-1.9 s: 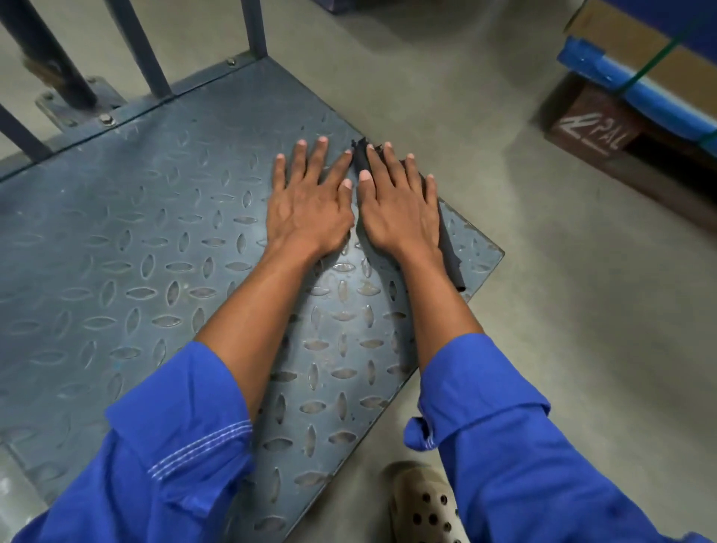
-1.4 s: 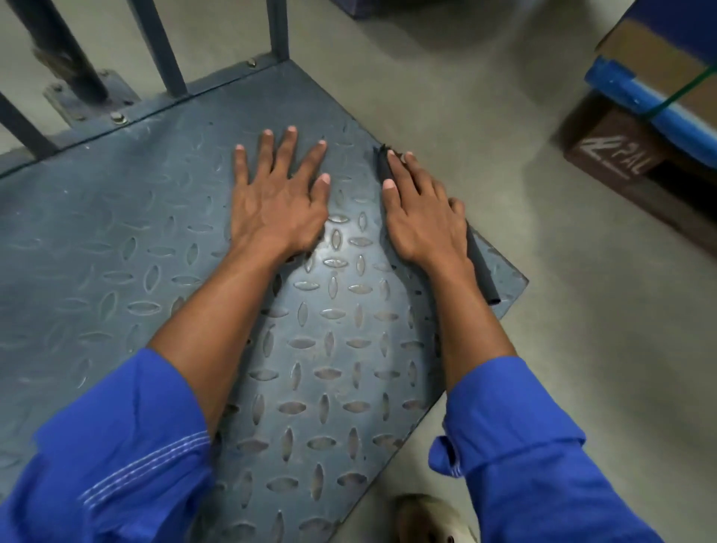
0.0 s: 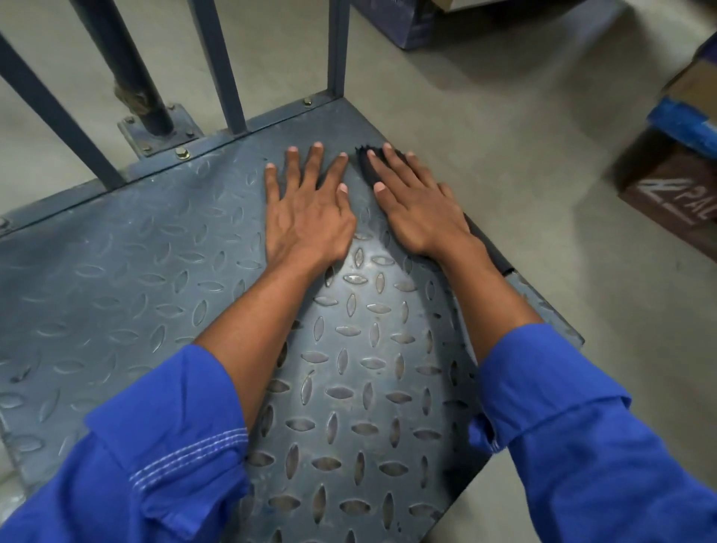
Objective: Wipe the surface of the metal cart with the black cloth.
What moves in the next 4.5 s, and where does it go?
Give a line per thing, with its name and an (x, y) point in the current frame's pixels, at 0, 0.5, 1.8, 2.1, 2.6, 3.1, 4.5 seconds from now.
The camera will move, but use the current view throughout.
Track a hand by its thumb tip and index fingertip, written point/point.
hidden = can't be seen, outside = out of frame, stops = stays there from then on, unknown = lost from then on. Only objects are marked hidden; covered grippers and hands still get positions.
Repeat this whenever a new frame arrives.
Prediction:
black cloth: (431, 207) (415, 190) (416, 186) (525, 281) (552, 333) (555, 328) (567, 319)
left hand: (342, 179)/(335, 143) (344, 178)/(332, 143) (379, 262)/(359, 215) (444, 314)/(429, 264) (516, 368)/(501, 308) stops
right hand: (382, 180)/(375, 146) (366, 165)/(358, 132) (396, 178)/(396, 154) (513, 243)/(505, 220) (556, 329)/(552, 295) (569, 314)/(570, 293) (568, 327)/(570, 303)

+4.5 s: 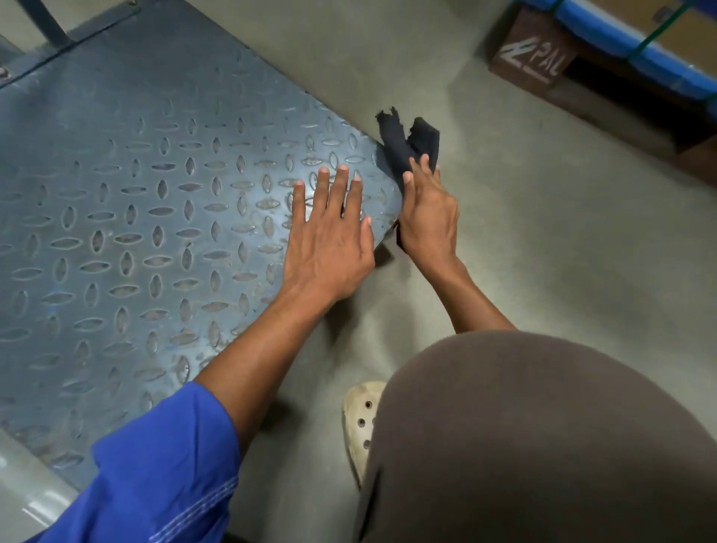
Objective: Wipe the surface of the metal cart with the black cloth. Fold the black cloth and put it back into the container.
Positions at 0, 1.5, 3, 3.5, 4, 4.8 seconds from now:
black cloth: (411, 166) (321, 244) (148, 469) (145, 473) (155, 475) (44, 355)
left hand: (366, 211)/(350, 169) (202, 313)/(196, 253) (31, 405)/(14, 357) (33, 402)/(21, 354) (30, 412)/(4, 363) outside
right hand: (409, 170)/(414, 154) (309, 259)/(299, 232) (146, 531)/(90, 532) outside/(72, 535) (146, 513)/(83, 502) (41, 344)/(47, 303)

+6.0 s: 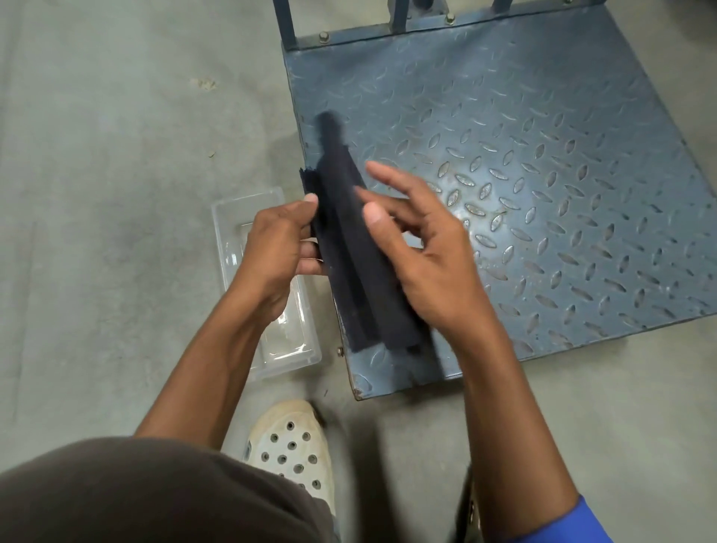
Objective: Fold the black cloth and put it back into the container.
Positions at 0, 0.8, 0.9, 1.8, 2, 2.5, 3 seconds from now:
black cloth: (358, 246) (340, 256) (343, 257) (348, 224) (340, 225) (220, 231) (263, 287)
left hand: (315, 202)/(340, 211) (326, 226)/(268, 172) (330, 231)/(273, 166) (333, 232)/(319, 187) (332, 243)/(317, 204) (231, 282)/(192, 233) (258, 319)/(240, 280)
right hand: (371, 210)/(375, 167) (366, 238)/(376, 204) (369, 241)/(374, 206) (376, 226)/(392, 184) (360, 236)/(364, 206) (262, 269)/(249, 229) (292, 311)/(286, 278)

